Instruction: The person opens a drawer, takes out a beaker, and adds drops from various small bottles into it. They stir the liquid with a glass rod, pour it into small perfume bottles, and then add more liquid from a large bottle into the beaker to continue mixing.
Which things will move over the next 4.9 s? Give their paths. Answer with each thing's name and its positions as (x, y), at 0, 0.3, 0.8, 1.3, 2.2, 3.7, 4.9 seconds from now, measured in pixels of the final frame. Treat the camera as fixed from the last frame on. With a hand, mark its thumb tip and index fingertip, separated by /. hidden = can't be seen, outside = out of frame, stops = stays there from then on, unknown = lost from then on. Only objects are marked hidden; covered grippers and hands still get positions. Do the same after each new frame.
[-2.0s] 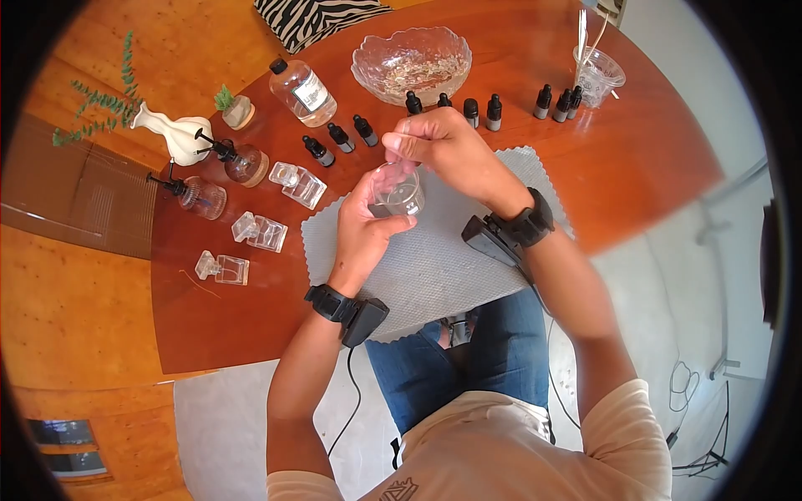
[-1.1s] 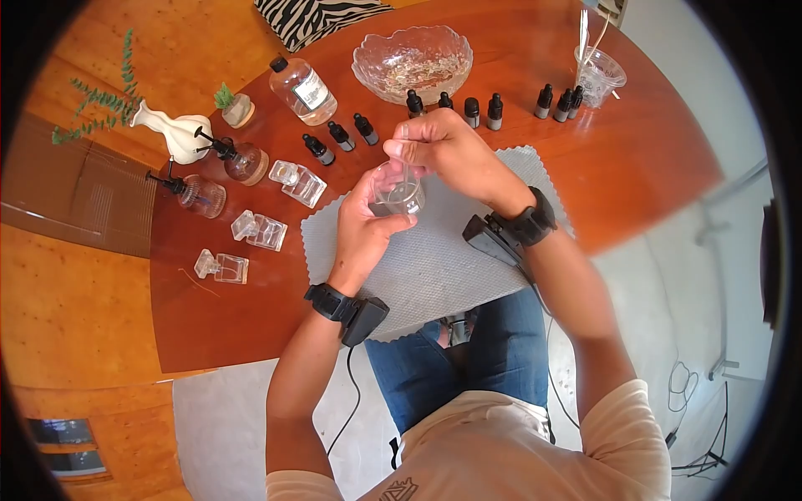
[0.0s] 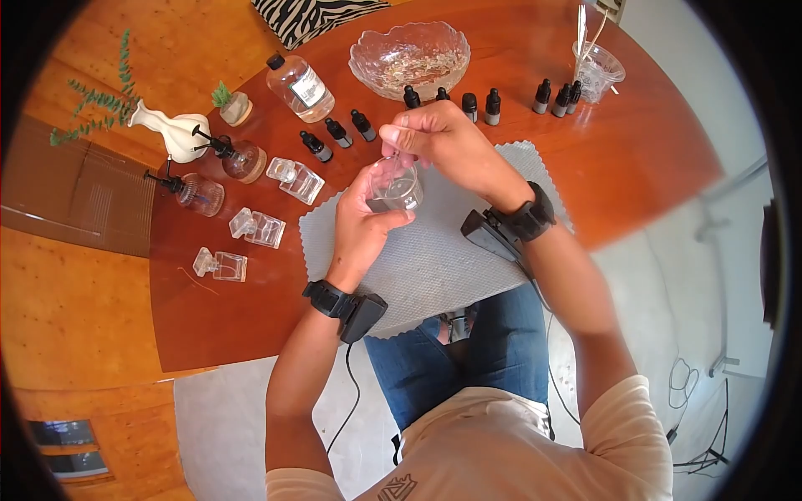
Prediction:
thin glass stirring rod: (400, 160) (400, 159) (406, 159) (400, 160) (397, 159) (356, 150) (344, 140)
left hand: (413, 214)/(398, 164) (414, 214)/(399, 165) (413, 215)/(398, 164) (413, 214)/(399, 165) (413, 216)/(399, 166) (385, 211)/(367, 155) (580, 411)/(594, 412)
right hand: (381, 135)/(397, 158) (382, 130)/(399, 157) (381, 131)/(400, 159) (383, 131)/(398, 159) (377, 135)/(394, 164) (381, 135)/(389, 151) (376, 129)/(380, 134)

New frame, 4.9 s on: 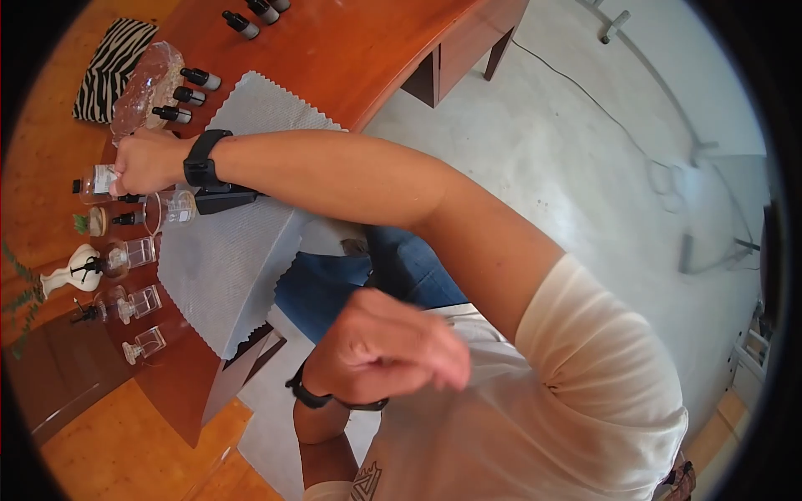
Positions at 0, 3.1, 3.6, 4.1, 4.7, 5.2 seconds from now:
thin glass stirring rod: (137, 202) (141, 186) stops

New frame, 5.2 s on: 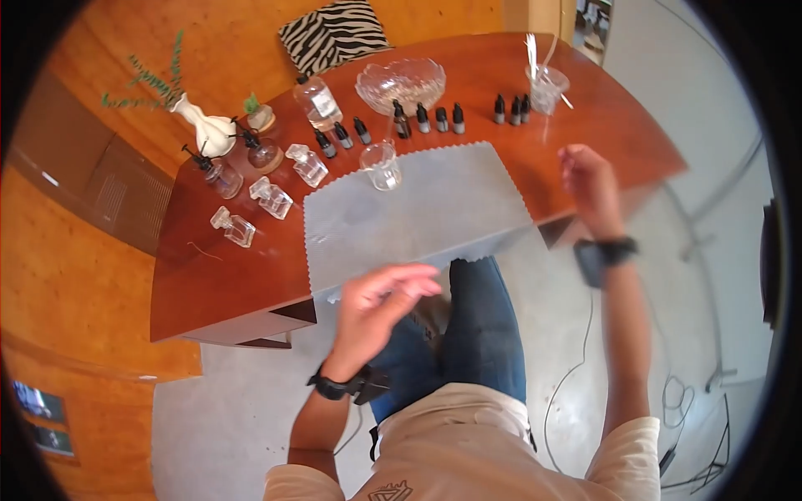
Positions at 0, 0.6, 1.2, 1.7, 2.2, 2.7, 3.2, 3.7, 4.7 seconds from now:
thin glass stirring rod: (385, 138) (381, 143) (373, 144) stops
left hand: (417, 285)/(432, 272) (388, 174)/(370, 141) (381, 178)/(380, 153) stops
right hand: (572, 149)/(561, 152) (373, 124)/(376, 136) (369, 123)/(380, 136) (360, 130)/(377, 137) (368, 124)/(386, 137) (357, 127)/(379, 137) (367, 127)/(385, 142) (358, 127)/(379, 143) (361, 127)/(386, 141)

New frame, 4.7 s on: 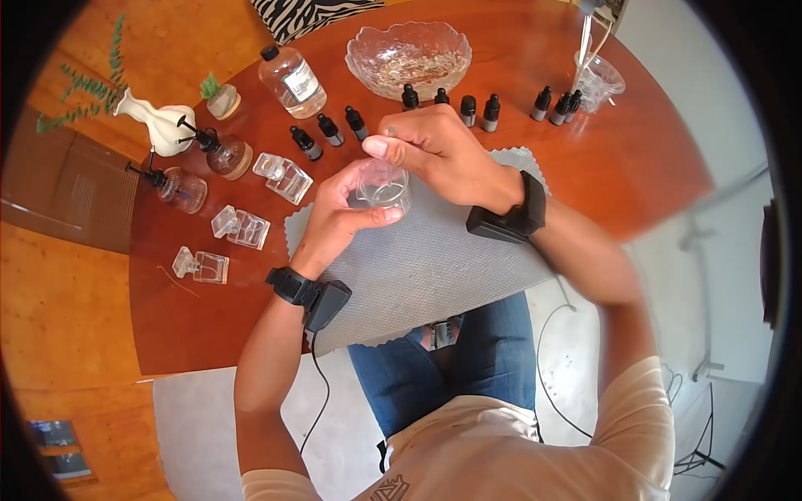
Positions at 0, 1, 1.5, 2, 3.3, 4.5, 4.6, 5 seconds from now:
thin glass stirring rod: (382, 165) (394, 161) (394, 160) (399, 163) (393, 164) (391, 163) (388, 166) (383, 169)
right hand: (368, 149)/(404, 162) (373, 139)/(400, 165) (375, 137)/(393, 164) (376, 135)/(402, 163) (374, 138)/(393, 170) (373, 142)/(402, 165) (373, 144)/(404, 167) (370, 151)/(406, 159)

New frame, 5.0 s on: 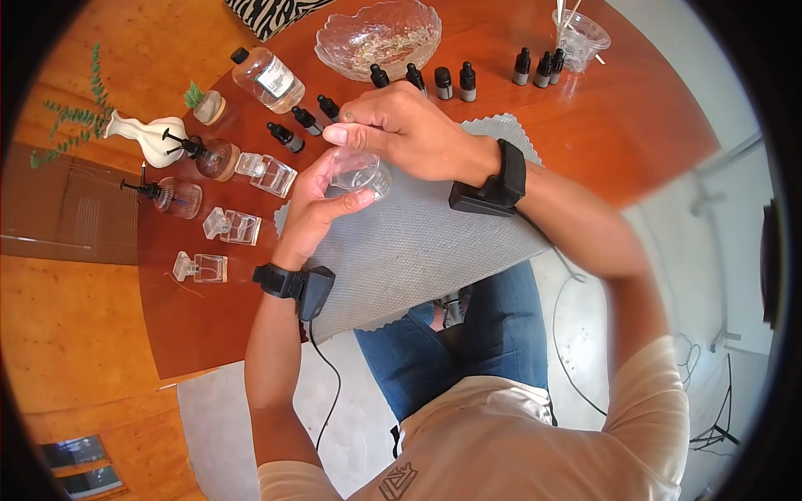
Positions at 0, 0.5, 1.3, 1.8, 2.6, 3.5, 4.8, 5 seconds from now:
left hand: (376, 194)/(365, 146) (375, 194)/(368, 151) (375, 193)/(369, 151) (372, 197)/(359, 135) (580, 500)/(573, 476) (339, 178)/(296, 115) (380, 193)/(366, 149) (382, 193)/(367, 148)
right hand: (328, 137)/(373, 140) (328, 132)/(374, 138) (329, 133)/(368, 146) (329, 129)/(356, 151) (330, 135)/(355, 155) (332, 133)/(360, 146) (330, 125)/(368, 137) (330, 129)/(366, 141)

